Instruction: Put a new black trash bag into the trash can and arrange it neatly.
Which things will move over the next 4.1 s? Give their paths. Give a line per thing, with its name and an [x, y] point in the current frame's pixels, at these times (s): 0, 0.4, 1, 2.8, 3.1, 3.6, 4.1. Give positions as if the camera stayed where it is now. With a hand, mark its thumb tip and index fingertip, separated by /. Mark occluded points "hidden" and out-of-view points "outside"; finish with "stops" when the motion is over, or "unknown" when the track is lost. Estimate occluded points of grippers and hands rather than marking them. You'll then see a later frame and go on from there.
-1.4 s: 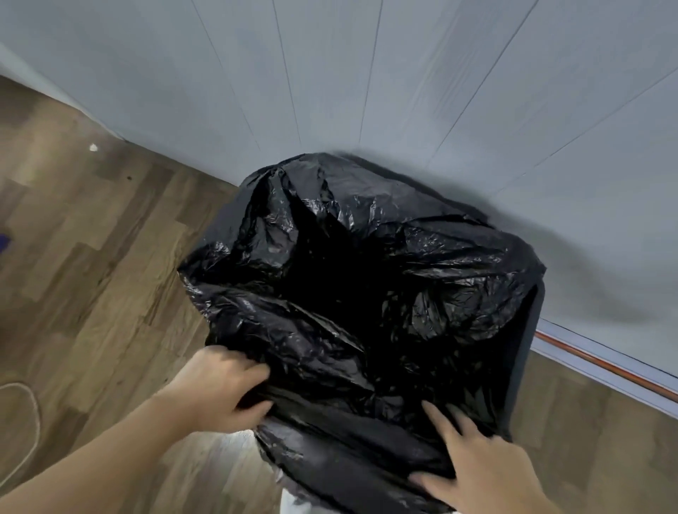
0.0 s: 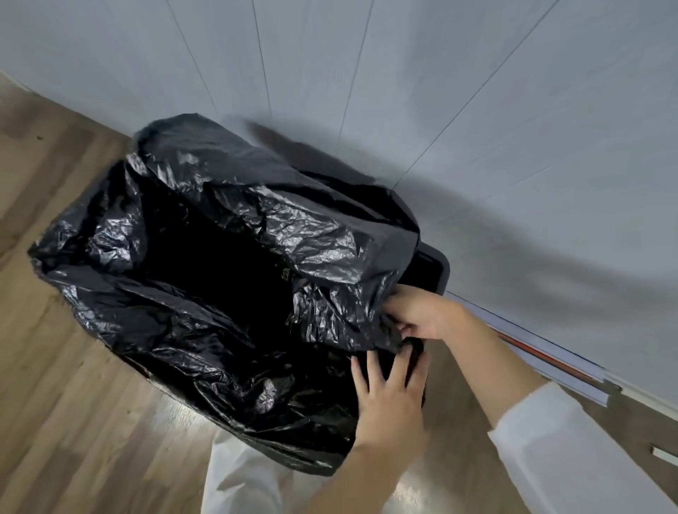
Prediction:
black plastic trash bag: [238, 286] [267, 284] [277, 290] [295, 284] [280, 287] [305, 286] [299, 286]
left hand: [420, 445]/[413, 362] [458, 403]/[425, 337] [364, 308]/[371, 270] [129, 342]/[129, 298] [238, 301]/[252, 304] [256, 360]/[261, 344] [232, 261]/[243, 246]
right hand: [366, 306]/[369, 311] [468, 296]/[462, 298] [488, 266]/[476, 261] [365, 464]/[368, 438] [318, 308]/[302, 282] [357, 279]/[365, 266] [355, 274]/[357, 267]

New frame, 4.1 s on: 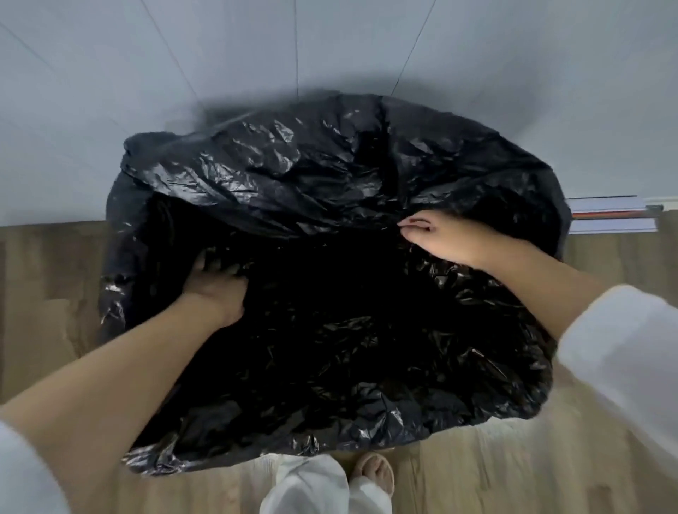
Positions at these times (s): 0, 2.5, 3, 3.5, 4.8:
black plastic trash bag: [334, 281] [331, 294] [332, 288] [332, 284] [336, 307]
left hand: [242, 296]/[243, 272] [298, 324]/[313, 313] unknown
right hand: [395, 232]/[388, 224] [454, 270]/[462, 201] unknown

